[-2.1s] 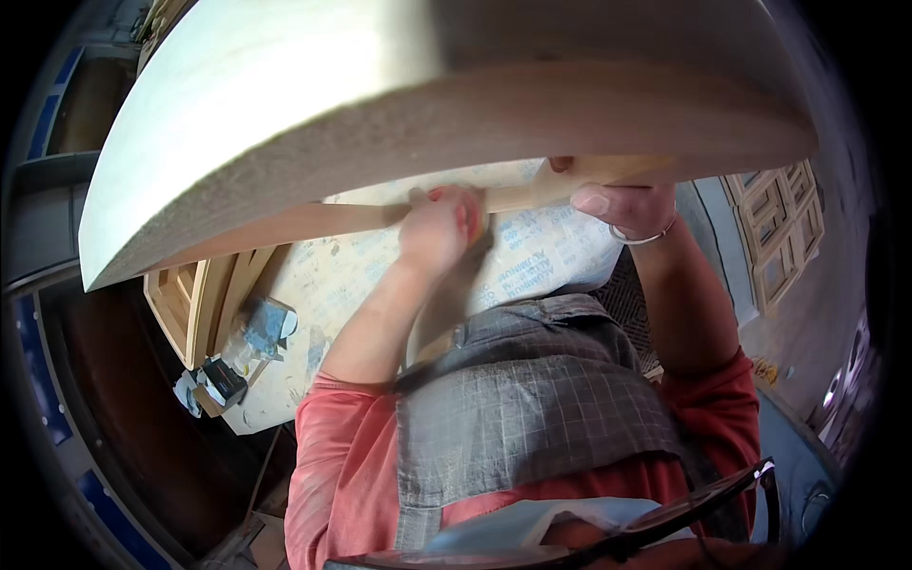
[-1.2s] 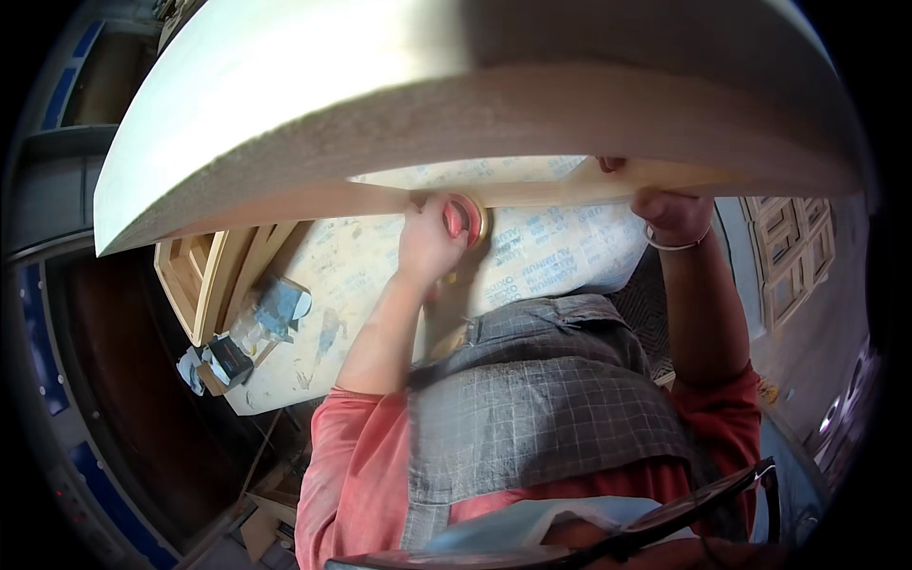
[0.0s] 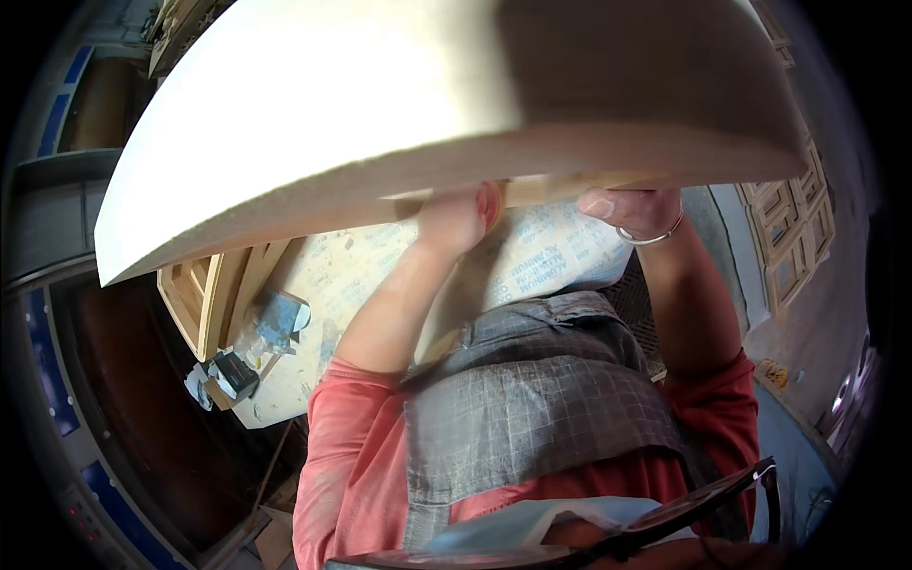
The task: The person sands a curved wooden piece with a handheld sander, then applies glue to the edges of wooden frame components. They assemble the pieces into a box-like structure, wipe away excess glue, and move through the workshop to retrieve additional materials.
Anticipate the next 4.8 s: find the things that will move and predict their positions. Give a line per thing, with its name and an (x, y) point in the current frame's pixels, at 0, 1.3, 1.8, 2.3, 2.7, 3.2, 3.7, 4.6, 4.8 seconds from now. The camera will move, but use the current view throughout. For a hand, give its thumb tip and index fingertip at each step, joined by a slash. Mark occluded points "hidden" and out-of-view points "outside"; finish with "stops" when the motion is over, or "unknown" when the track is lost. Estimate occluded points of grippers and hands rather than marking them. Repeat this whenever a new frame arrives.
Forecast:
curved wooden frame: (456, 128) (407, 124) (542, 106) (463, 129) (332, 148) (501, 104) (558, 262) (339, 154) (347, 155)
red handheld air sander: (487, 205) (84, 293) (155, 105) (137, 154) (88, 296) (115, 271) hidden (86, 291) (93, 303)
left hand: (486, 203)/(485, 181) (107, 367)/(37, 198) unknown
right hand: (562, 220)/(569, 151) (542, 177)/(542, 35) (562, 178)/(572, 60) (615, 172)/(603, 49) (599, 183)/(589, 50) (567, 165)/(581, 57) (566, 190)/(584, 53) (588, 187)/(587, 61) (609, 192)/(605, 57)

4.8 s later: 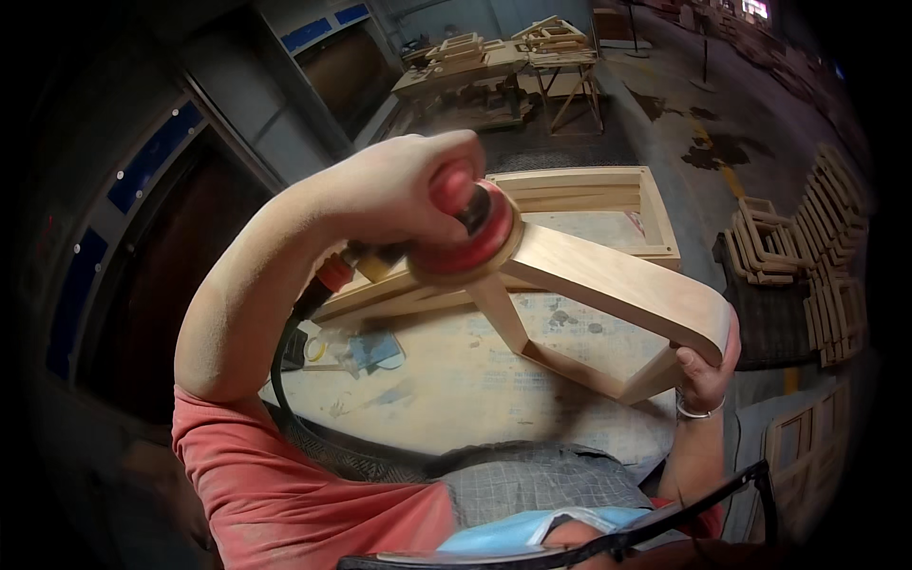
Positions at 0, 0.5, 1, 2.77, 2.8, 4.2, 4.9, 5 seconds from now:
curved wooden frame: (591, 289) (583, 285) (525, 270) (580, 351) (581, 351) (533, 345) (523, 346) (526, 342)
red handheld air sander: (463, 221) (400, 227) (414, 371) hidden hidden hidden (459, 369) (451, 364)
left hand: (452, 240)/(467, 180) (395, 246)/(402, 193) (414, 391)/(410, 353) (611, 380)/(607, 375) (613, 377)/(609, 373) (549, 376)/(547, 365) (498, 352)/(496, 334) (482, 344)/(480, 331)
right hand: (679, 352)/(701, 306) (680, 351)/(702, 295) (589, 309)/(600, 228) (657, 375)/(655, 361) (657, 375)/(655, 361) (678, 372)/(670, 357) stops

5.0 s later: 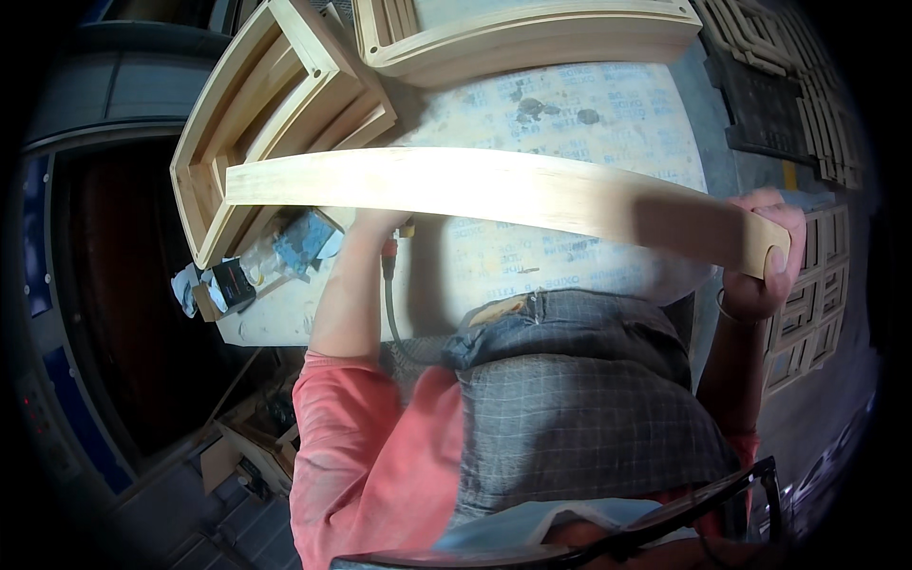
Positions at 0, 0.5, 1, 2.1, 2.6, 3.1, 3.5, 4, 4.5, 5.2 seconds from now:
curved wooden frame: (499, 187) (517, 192) (585, 204) (630, 211) (576, 199) (542, 196) (558, 202) (572, 192) (546, 199) (588, 199)
red handheld air sander: (399, 228) (555, 242) (449, 233) (617, 255) (462, 247) (411, 243) (554, 251) (584, 242) (598, 261) (535, 380)
left hand: (429, 184)/(419, 165) (555, 235)/(553, 227) (474, 202)/(468, 192) (639, 198)/(633, 181) (492, 196)/(481, 180) (428, 194)/(416, 177) (557, 241)/(552, 218) (585, 238)/(570, 210) (636, 212)/(628, 183) (525, 406)/(523, 361)
right hand: (778, 254)/(759, 208) (780, 261)/(755, 211) (761, 258)/(748, 222) (761, 260)/(745, 216) (770, 261)/(759, 213) (782, 266)/(754, 208) (772, 268)/(753, 212) (776, 220)/(751, 215) (763, 208)/(746, 228) (688, 287)/(720, 189)

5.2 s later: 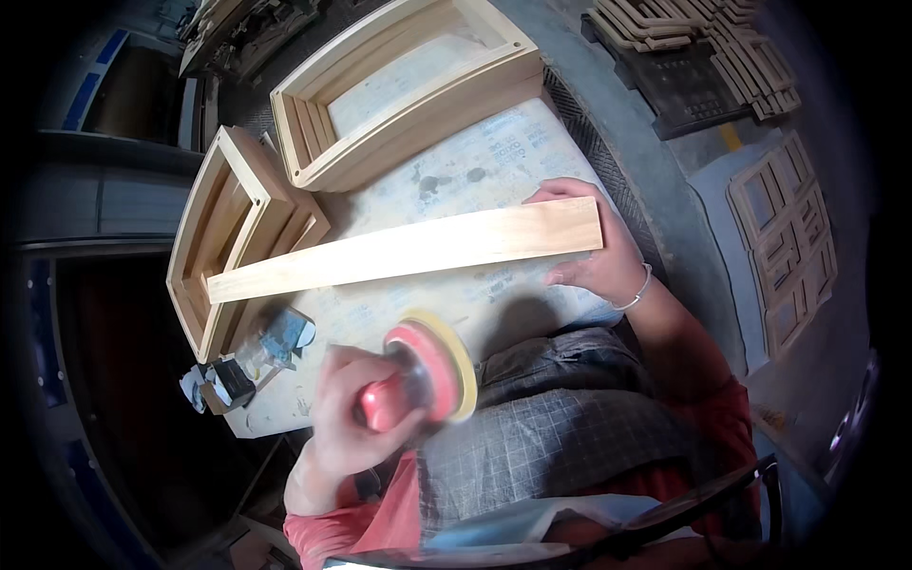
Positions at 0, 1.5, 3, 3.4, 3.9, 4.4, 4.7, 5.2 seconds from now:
curved wooden frame: (420, 247) (466, 231) (314, 275) (290, 286) (321, 301) (363, 304) (306, 285) (280, 319)
red handheld air sander: (410, 385) (395, 276) (383, 314) stops
left hand: (422, 412)/(389, 369) (394, 320)/(388, 242) (395, 332)/(364, 306) (387, 357)/(367, 347) (312, 364)/(309, 362) (234, 381)/(234, 385) (227, 385)/(228, 394) (210, 364)/(208, 362)
right hand: (539, 283)/(549, 189) (507, 265)/(531, 212) (290, 326)/(258, 254) (267, 302)/(221, 229) (337, 311)/(269, 184) (354, 410)/(303, 247) (323, 386)/(278, 254) (307, 378)/(265, 274)

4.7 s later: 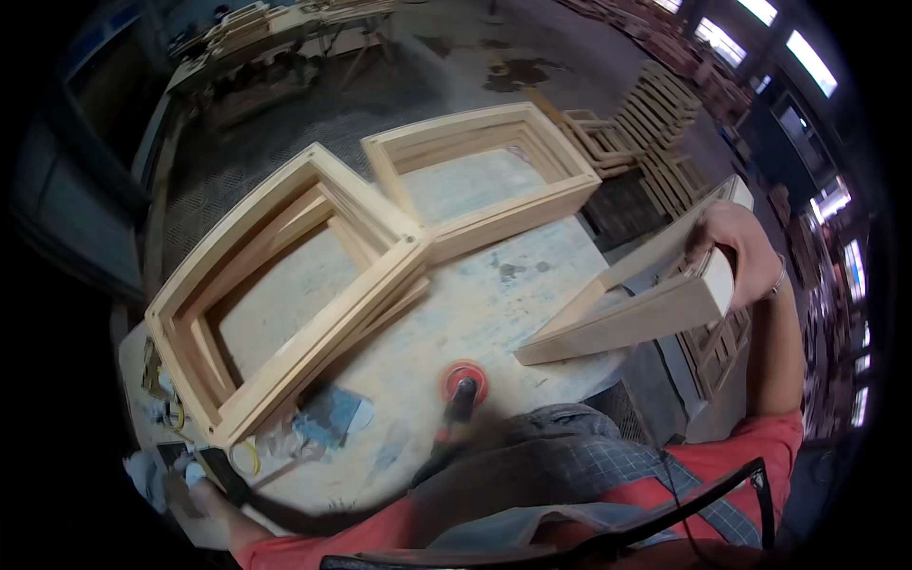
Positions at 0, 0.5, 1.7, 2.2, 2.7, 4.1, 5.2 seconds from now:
curved wooden frame: (656, 292) (694, 294) (698, 268) (695, 268) stops
white glue bottle: hidden (184, 442) (668, 349) (667, 339) (685, 346) (699, 339) (687, 316)
left hand: (188, 472)/(186, 484) (194, 443)/(185, 439) (683, 372)/(659, 329) (656, 378)/(676, 337) (662, 389)/(692, 344) (686, 369)/(700, 347) (726, 317)/(653, 301)
right hand: (705, 330)/(706, 258) (695, 332)/(707, 264) (682, 312)/(687, 252) (681, 312)/(688, 253) (683, 313)/(691, 253) (680, 311)/(685, 252) (680, 307)/(683, 248)

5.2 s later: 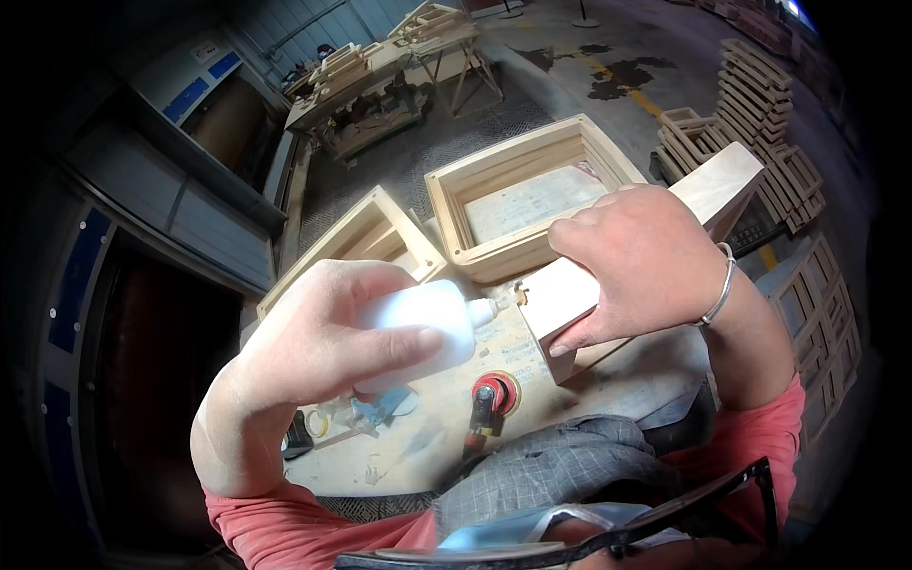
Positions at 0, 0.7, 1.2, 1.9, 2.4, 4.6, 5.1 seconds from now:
curved wooden frame: (598, 281) (600, 281) (601, 282) (598, 282) (606, 276) (598, 323) (598, 323)
white glue bottle: (420, 331) (431, 330) (448, 328) (431, 303) (392, 305) (572, 425) (554, 438)
left hand: (450, 339)/(430, 317) (434, 317)/(445, 319) (453, 355)/(428, 335) (431, 301)/(431, 287) (383, 309)/(398, 279) (415, 426)/(404, 419) (385, 427)/(375, 425)
right hand: (569, 330)/(593, 259) (569, 331)/(596, 260) (572, 342)/(601, 261) (572, 325)/(598, 255) (580, 342)/(609, 252) (556, 435)/(561, 423) (539, 450)/(542, 439)

